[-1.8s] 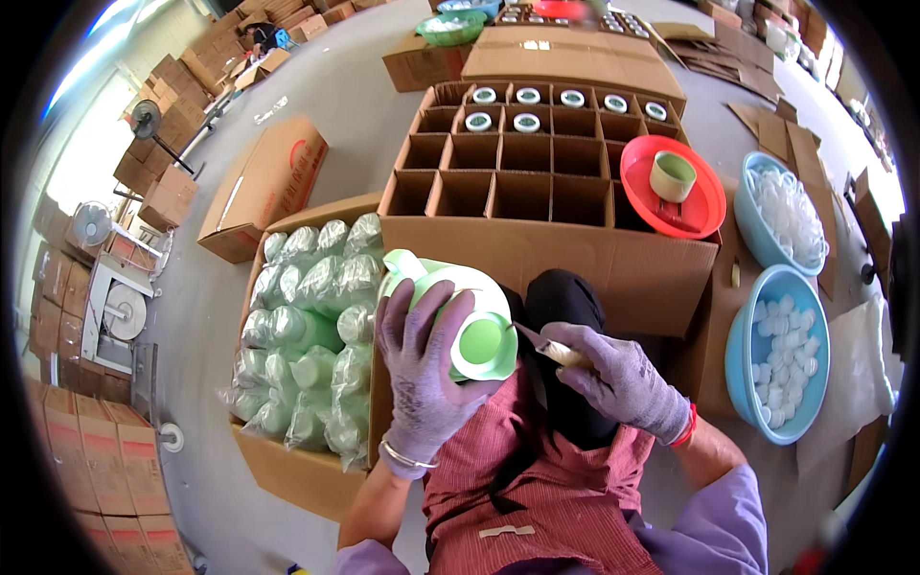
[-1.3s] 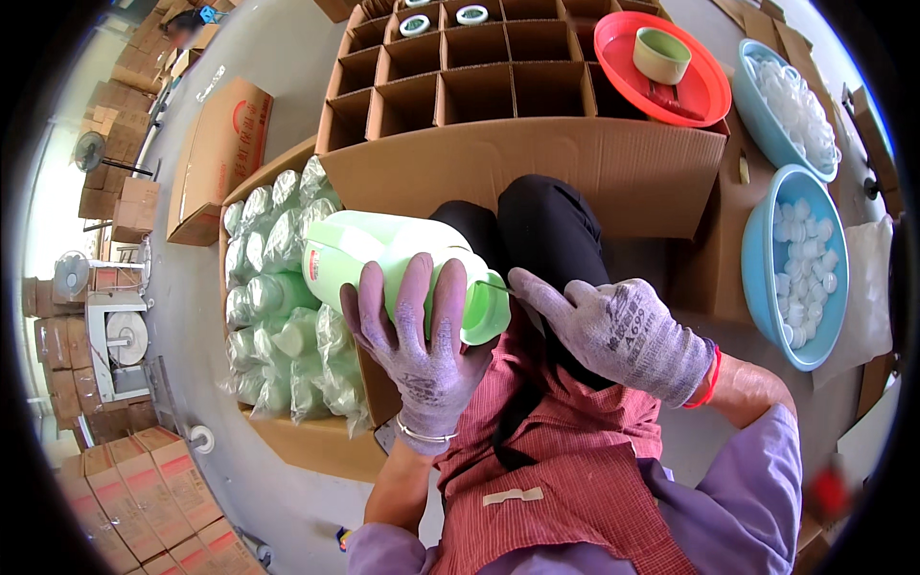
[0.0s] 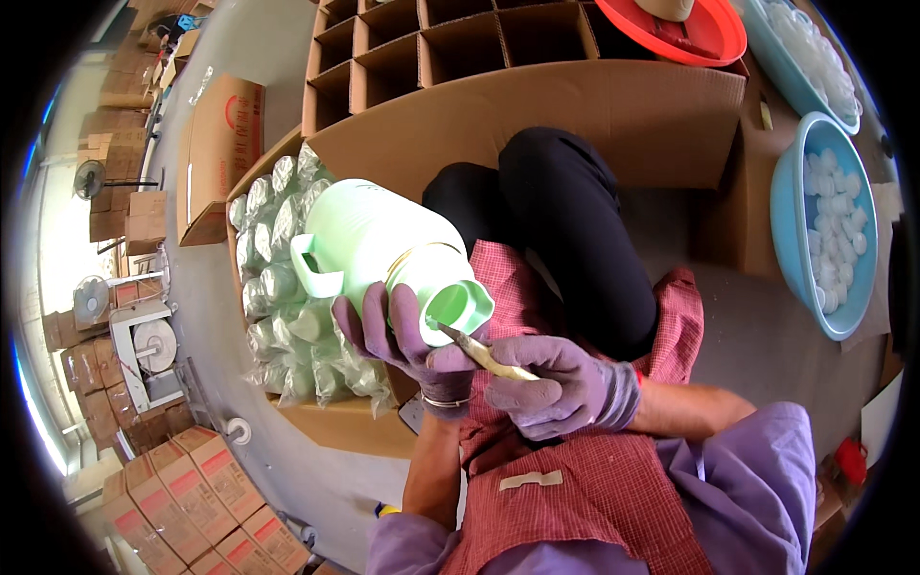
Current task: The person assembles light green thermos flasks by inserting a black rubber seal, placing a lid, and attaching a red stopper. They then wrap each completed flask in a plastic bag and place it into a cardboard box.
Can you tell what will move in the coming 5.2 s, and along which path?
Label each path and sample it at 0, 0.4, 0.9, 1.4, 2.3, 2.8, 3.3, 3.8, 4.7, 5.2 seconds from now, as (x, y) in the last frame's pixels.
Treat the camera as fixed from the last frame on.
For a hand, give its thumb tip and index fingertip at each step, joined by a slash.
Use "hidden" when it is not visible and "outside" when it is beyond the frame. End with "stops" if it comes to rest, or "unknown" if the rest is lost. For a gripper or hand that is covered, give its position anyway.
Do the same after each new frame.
light green thermos flask: (388, 252) (376, 250) (373, 249) (386, 183) (546, 338) (525, 338) (489, 343) (526, 325) (537, 291) (537, 291)
small knife with pale handle: (486, 356) (504, 362) (491, 327) outside stops
round green thermos base with black plug: hidden hidden hidden hidden (571, 293) (525, 271) (352, 150) (476, 1) (489, 6) (489, 6)
silver glass thermos liner: outside outside outside outside outside outside outside outside (397, 17) (423, 165)
left hand: (484, 308)/(420, 288) (464, 304)/(393, 283) (465, 282)/(380, 269) (302, 362)/(308, 291) (365, 327)/(402, 280) (401, 298)/(433, 263) (349, 200)/(406, 155) (520, 249)/(540, 190) (338, 93)/(392, 49) (349, 165)/(381, 122)
right hand: (499, 347)/(458, 371) (483, 347)/(455, 357) (513, 349)/(494, 311) (544, 11)/outside (613, 289)/(602, 228) (596, 300)/(581, 208) (468, 200)/(399, 129) (489, 7)/outside outside (548, 240)/(505, 166)

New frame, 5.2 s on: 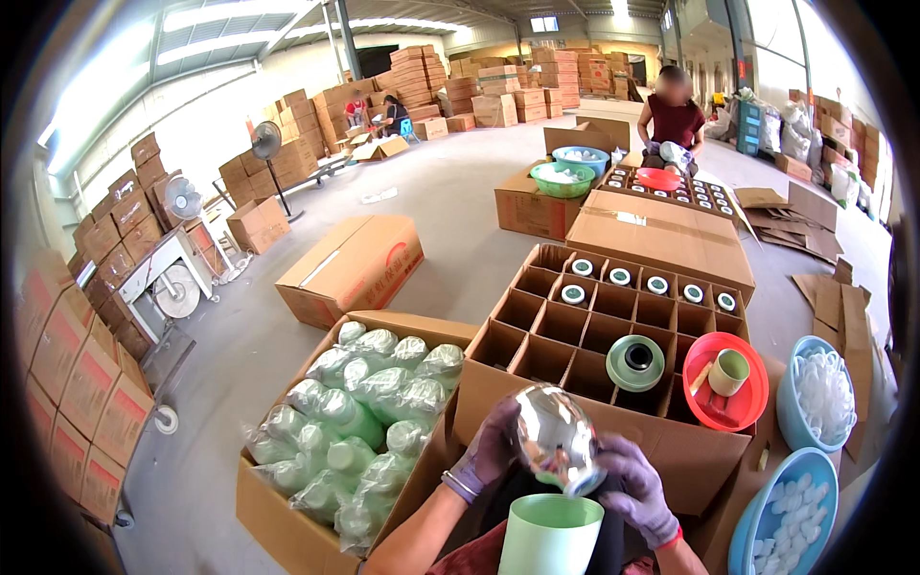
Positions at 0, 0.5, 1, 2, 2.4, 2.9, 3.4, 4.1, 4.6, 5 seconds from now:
light green thermos flask: (551, 539) (500, 549) (471, 530) (529, 551) (541, 555) (541, 555) (543, 568) (546, 569) outside outside
round green thermos base with black plug: (635, 362) (635, 362) (635, 362) (635, 362) (606, 365) (566, 470) (548, 519) (567, 529) outside (643, 566)
silver glass thermos liner: (555, 437) (473, 519) (517, 526) (536, 518) (545, 530) (545, 530) hidden hidden hidden hidden
left hand: (522, 411)/(542, 395) (456, 545)/(489, 499) (434, 527)/(448, 511) (526, 545)/(529, 527) (561, 459)/(558, 427) (554, 507)/(569, 468) (546, 537)/(560, 511) (516, 515)/(538, 487) (574, 559)/(591, 562) (546, 572)/(564, 567)
right hand: (599, 504)/(597, 461) outside outside/(511, 488) (634, 436)/(634, 410) (618, 387)/(612, 352) (591, 469)/(580, 465) (548, 504)/(542, 485) (559, 536)/(550, 489) outside/(550, 570) (632, 547)/(629, 531)

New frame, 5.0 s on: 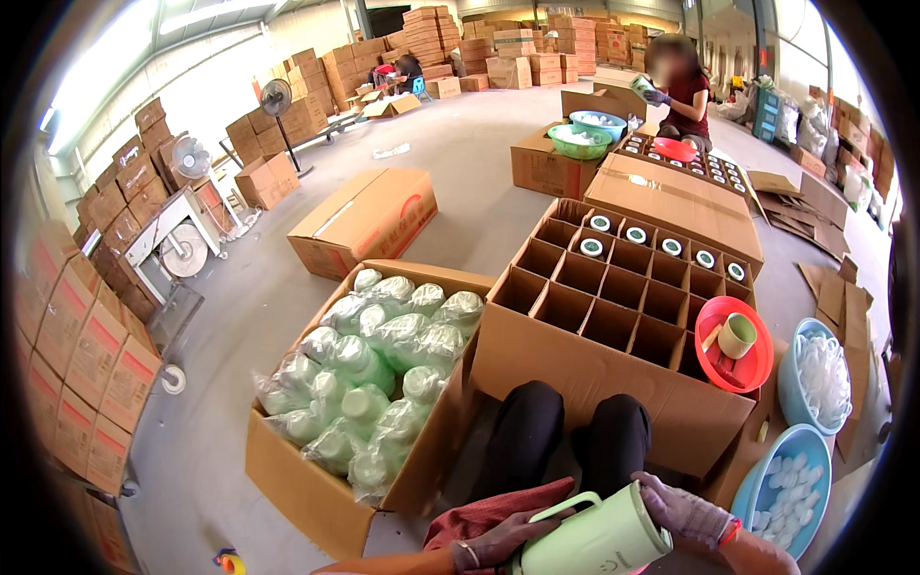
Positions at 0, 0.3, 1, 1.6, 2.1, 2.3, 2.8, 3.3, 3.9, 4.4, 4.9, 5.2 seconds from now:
light green thermos flask: (597, 539) (609, 479) (595, 422) (600, 433) (519, 443) (518, 438) (523, 441) (547, 468) (522, 490) (518, 416) (541, 407) (534, 399)
round green thermos base with black plug: (651, 517) (679, 480) (661, 435) (661, 427) (568, 439) (563, 429) (561, 435) (607, 445) (534, 433) hidden hidden hidden
red two-pronged wrench: (724, 374) (724, 374) (724, 374) (724, 374) (716, 372) (730, 362) (625, 453) (631, 412) (728, 367) stops
white plastic stopper: hidden hidden hidden hidden hidden hidden hidden hidden hidden hidden (647, 430) (632, 409)
left hand: (557, 523)/(572, 519) (584, 456)/(593, 447) (594, 441)/(602, 426) (572, 414)/(575, 406) (475, 405)/(476, 391) (481, 409)/(491, 396) (518, 400)/(516, 408) (494, 438)/(498, 431) (489, 473)/(499, 458) (468, 438)/(490, 435) (511, 452)/(525, 441) (513, 448)/(529, 438)
right hand: (642, 495)/(637, 481) (666, 455)/(648, 431) (672, 383)/(632, 383) (644, 413)/(639, 382) (714, 372)/(715, 364) (732, 346)/(725, 347) (613, 454)/(609, 442) (612, 423)/(617, 429) (763, 375)/(763, 375) (771, 471)/(778, 466) (606, 450)/(671, 388) (604, 415)/(637, 371)

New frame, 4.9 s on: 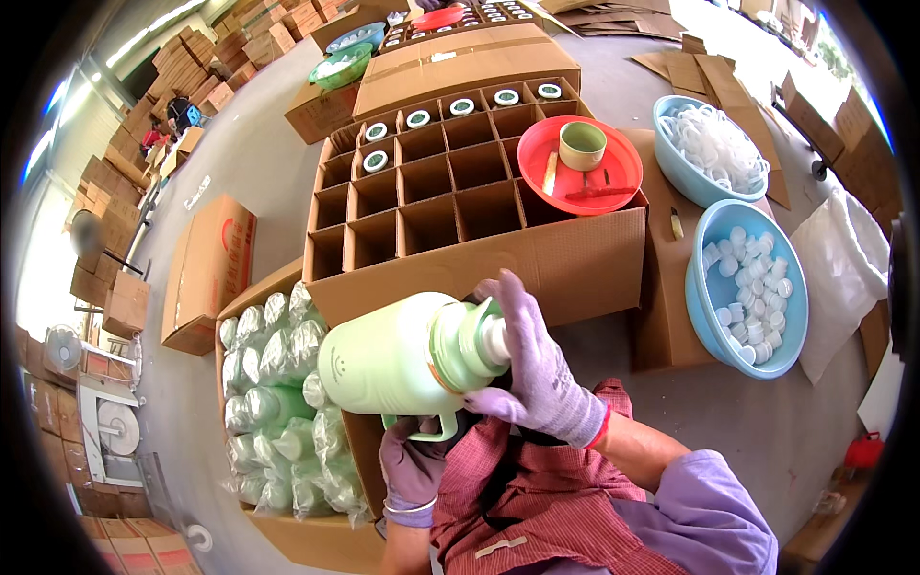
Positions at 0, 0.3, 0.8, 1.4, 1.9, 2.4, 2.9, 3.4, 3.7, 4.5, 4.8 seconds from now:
light green thermos flask: (402, 356) (394, 351) (382, 310) (396, 324) (489, 431) (498, 448) (498, 448) (498, 448) (498, 448) (493, 443) (495, 438)
white plastic stopper: (496, 341) (477, 315) (453, 281) hidden hidden hidden hidden hidden hidden hidden hidden
green cup lid: (582, 145) (582, 145) (573, 140) (475, 310) (457, 329) (458, 387) (458, 387) (458, 387) (458, 387) hidden hidden
clear plastic bag: hidden hidden hidden hidden hidden (252, 407) (269, 408) (232, 352) (308, 341) (472, 413) (480, 414)
left hand: (404, 418)/(409, 399) (404, 412)/(415, 391) (374, 371)/(384, 351) (394, 390)/(411, 370) (450, 446)/(433, 416) (327, 431)/(325, 422) (269, 407)/(269, 405) (140, 378)/(144, 349) (341, 346)/(305, 331) (446, 502)/(446, 480) (457, 496)/(454, 477)
right hand: (463, 386)/(495, 278) (451, 340)/(458, 271) (553, 160)/(569, 132) (481, 344)/(452, 299) (429, 302)/(430, 311) (452, 346)/(439, 345) (439, 331)/(433, 324) (335, 353)/(298, 287) (336, 299)/(341, 283) (562, 465)/(562, 452) (568, 470)/(568, 453)

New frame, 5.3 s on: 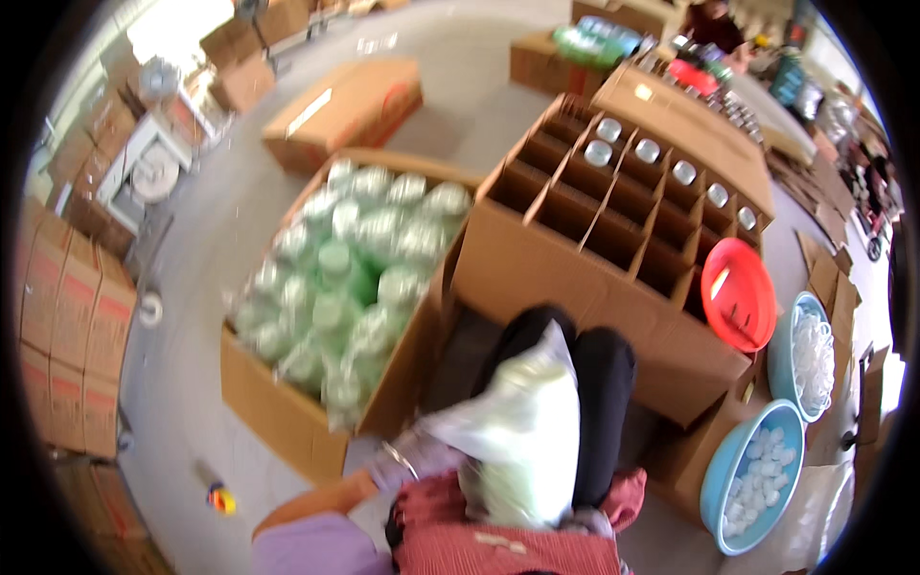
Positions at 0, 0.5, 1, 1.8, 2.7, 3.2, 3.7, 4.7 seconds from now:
light green thermos flask: (525, 446) (332, 288) (340, 268) (371, 286) hidden hidden hidden hidden
small knife with pale handle: (719, 282) (719, 282) (719, 282) hidden hidden (713, 297) (704, 332) (650, 400)
clear plastic bag: (517, 428) (327, 295) (334, 268) (368, 285) hidden hidden hidden hidden
green cup lid: (335, 260) (335, 260) (335, 260) (335, 260) (695, 240) (758, 289) stops
light green thermos flask: (352, 279) (352, 279) (352, 279) (352, 279) (319, 244) (295, 219) (534, 323) hidden
left hand: (479, 455)/(486, 427) (340, 335)/(342, 323) (354, 294)/(351, 289) (322, 249)/(305, 246) (328, 268)/(319, 272) (253, 207)/(249, 200) (523, 365)/(475, 224) unknown
right hand: (559, 543)/(562, 527) (420, 292)/(408, 276) (447, 345)/(437, 329) (446, 367)/(439, 354) (685, 268)/(693, 248) (719, 279)/(731, 267) (705, 319)/(697, 305) (643, 416)/(656, 388)

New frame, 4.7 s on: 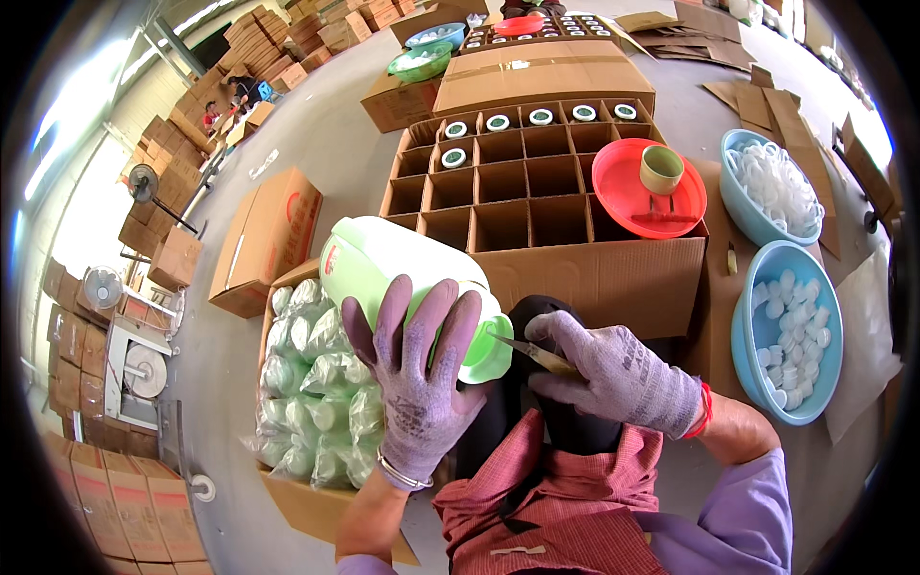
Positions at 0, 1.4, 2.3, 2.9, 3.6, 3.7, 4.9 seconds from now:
small knife with pale handle: (546, 358) hidden (529, 420) (497, 406) (622, 196) stops
light green thermos flask: hidden (408, 266) (418, 277) (452, 273) (442, 278) (464, 276) (517, 431)
right hand: (540, 378)/(539, 345) (562, 348)/(547, 309) (497, 394)/(485, 420) (479, 370)/(446, 397) (559, 201)/(566, 174) (549, 218)/(553, 185) (549, 393)/(535, 354)

